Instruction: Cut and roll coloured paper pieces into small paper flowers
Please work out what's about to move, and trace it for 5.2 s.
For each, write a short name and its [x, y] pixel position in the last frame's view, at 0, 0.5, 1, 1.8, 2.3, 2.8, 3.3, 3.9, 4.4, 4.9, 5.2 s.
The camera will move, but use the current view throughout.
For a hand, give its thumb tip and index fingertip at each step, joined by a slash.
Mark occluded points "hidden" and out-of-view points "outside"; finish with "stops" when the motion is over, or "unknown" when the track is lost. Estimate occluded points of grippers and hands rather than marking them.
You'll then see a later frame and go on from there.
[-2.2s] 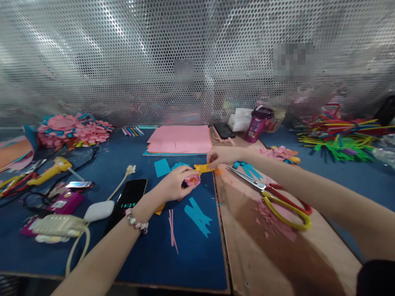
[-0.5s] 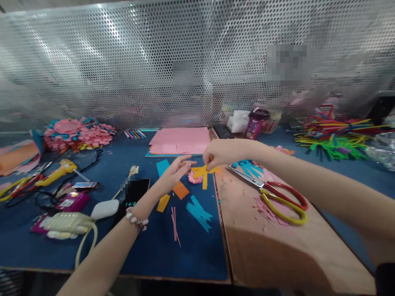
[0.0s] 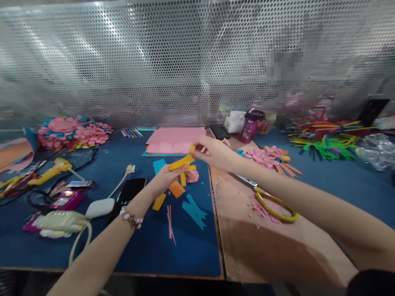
bunch of yellow paper strips: [183, 163] [180, 160] [180, 160] [182, 161] [196, 176] [201, 186] [200, 190] [199, 186] [199, 182] [201, 184] [203, 181]
wide yellow paper strip: hidden hidden hidden hidden hidden [211, 196] [210, 205] [213, 214] stops
left hand: [187, 167]/[194, 171] [183, 163]/[189, 162] [183, 163]/[189, 162] [187, 164]/[192, 164] [202, 179]/[207, 180] [197, 171]/[206, 181] [200, 175]/[208, 182] [198, 177]/[204, 179] [198, 177]/[202, 176] stops
right hand: [194, 157]/[194, 155] [218, 196]/[214, 187] [224, 229]/[216, 200] [225, 209]/[219, 181] [200, 161]/[199, 159] [210, 167]/[203, 172] [209, 178]/[204, 177] [209, 177]/[204, 180] [207, 183]/[205, 173] [209, 180]/[208, 178] [211, 177]/[209, 178]

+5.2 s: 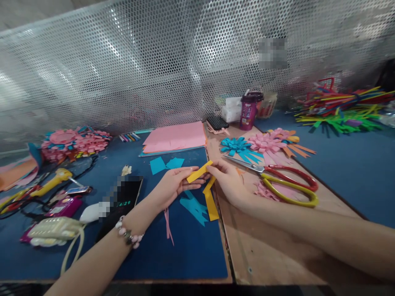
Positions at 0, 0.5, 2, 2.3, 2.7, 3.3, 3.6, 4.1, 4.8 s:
bunch of yellow paper strips: [199, 173] [201, 172] [198, 169] [197, 174] [199, 174] [198, 179] [198, 181] [199, 180] [198, 175]
left hand: [195, 171]/[201, 168] [198, 174]/[201, 171] [199, 176]/[201, 173] [200, 174]/[202, 173] [201, 175]/[200, 176] [204, 180]/[204, 180] [204, 181]/[207, 180] [204, 181]/[207, 179] [205, 191]/[207, 183]
right hand: [207, 167]/[206, 168] [207, 168]/[204, 157] [204, 169]/[203, 164] [204, 168]/[202, 164] [203, 169]/[202, 166] [201, 170]/[203, 169] [203, 169]/[203, 170] [204, 168]/[204, 170] [210, 167]/[207, 166]

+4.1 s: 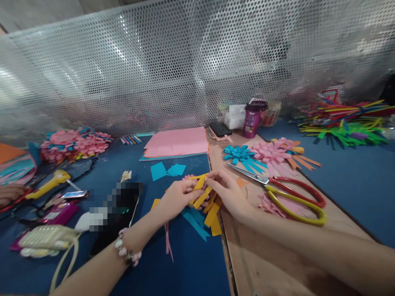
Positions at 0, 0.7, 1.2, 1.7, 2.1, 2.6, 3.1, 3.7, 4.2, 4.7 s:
bunch of yellow paper strips: [201, 190] [201, 185] [203, 188] [192, 182] [192, 183] [197, 193] [184, 176] [182, 180] [189, 184] [184, 179]
wide yellow paper strip: [215, 223] [215, 223] [215, 223] [215, 223] [215, 223] [215, 223] [213, 219] [211, 213] [199, 193] hidden
narrow yellow paper strip: [210, 206] [210, 206] [210, 206] [212, 215] [208, 200] hidden hidden hidden hidden hidden
left hand: [207, 192]/[209, 190] [208, 203]/[210, 193] [209, 203]/[206, 202] [199, 181]/[200, 183] [198, 184]/[201, 184] [206, 190]/[207, 200] [193, 180]/[197, 179] [190, 175]/[196, 176] [197, 179]/[202, 183] [194, 175]/[199, 183]
right hand: [207, 178]/[207, 179] [213, 178]/[210, 176] [216, 179]/[212, 178] [221, 210]/[219, 202] [219, 199]/[219, 196] [206, 186]/[206, 186] [208, 211]/[210, 200] [208, 205]/[212, 197] [201, 185]/[204, 180] [203, 173]/[200, 171]

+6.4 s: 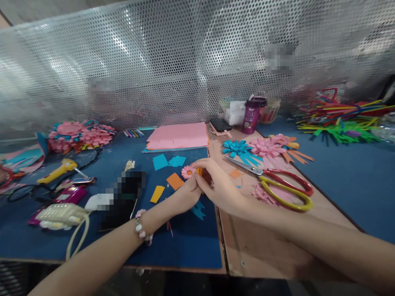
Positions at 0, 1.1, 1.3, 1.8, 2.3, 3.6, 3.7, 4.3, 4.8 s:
bunch of yellow paper strips: [200, 173] [203, 178] [203, 180] [204, 178] [205, 178] [200, 176] [200, 176] [215, 186] [203, 174]
left hand: [209, 182]/[212, 178] [207, 187]/[215, 186] [209, 187]/[216, 188] [209, 182]/[209, 187] [210, 182]/[214, 182] [203, 180]/[203, 183] [203, 180]/[203, 183] [209, 191]/[212, 195] [206, 178]/[203, 187]
right hand: [199, 173]/[193, 166] [207, 188]/[195, 167] [208, 186]/[194, 170] [209, 180]/[201, 175] [208, 173]/[206, 176] [207, 177]/[207, 180] [206, 177]/[206, 179] [223, 179]/[211, 172] [210, 170]/[208, 172]

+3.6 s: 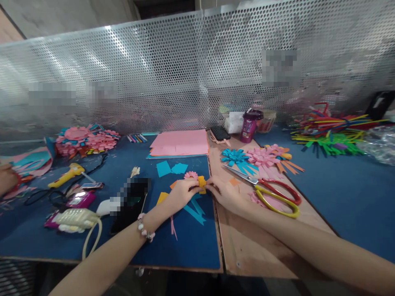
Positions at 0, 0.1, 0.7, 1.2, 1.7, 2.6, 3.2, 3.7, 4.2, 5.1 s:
bunch of yellow paper strips: [201, 184] [201, 184] [215, 195] [204, 183] [205, 183] stops
left hand: [204, 188]/[203, 191] [204, 188]/[203, 190] [210, 199]/[212, 202] [207, 187]/[204, 195] [208, 187]/[208, 193] [209, 187]/[206, 190] [206, 185]/[204, 190] [204, 183]/[201, 189] [206, 187]/[200, 191] [208, 193]/[205, 194]
right hand: [207, 185]/[207, 188] [207, 186]/[206, 187] [222, 189]/[212, 183] [210, 180]/[209, 181] [209, 180]/[209, 183] [213, 172]/[211, 176] [207, 179]/[209, 184] [211, 176]/[213, 179] [207, 179]/[207, 181] [208, 179]/[209, 179]

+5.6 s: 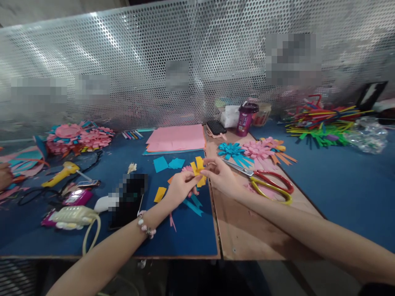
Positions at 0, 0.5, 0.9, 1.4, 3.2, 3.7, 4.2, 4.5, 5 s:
bunch of yellow paper strips: [198, 169] [188, 162] [190, 163] [191, 164] [183, 159] [183, 159] [190, 163] [201, 172] [201, 178]
wide yellow paper strip: hidden [204, 178] [236, 158] [260, 161] [226, 157] [248, 187] stops
left hand: [202, 175]/[200, 182] [192, 167]/[191, 174] [193, 169]/[193, 175] [194, 169]/[194, 175] [188, 164]/[188, 169] [187, 164]/[186, 170] [194, 168]/[193, 175] [203, 178]/[200, 186] [204, 183]/[203, 185]
right hand: [204, 169]/[205, 160] [205, 174]/[204, 161] [236, 149]/[234, 146] [258, 153]/[256, 152] [221, 138]/[223, 149] [241, 170]/[242, 172] unknown

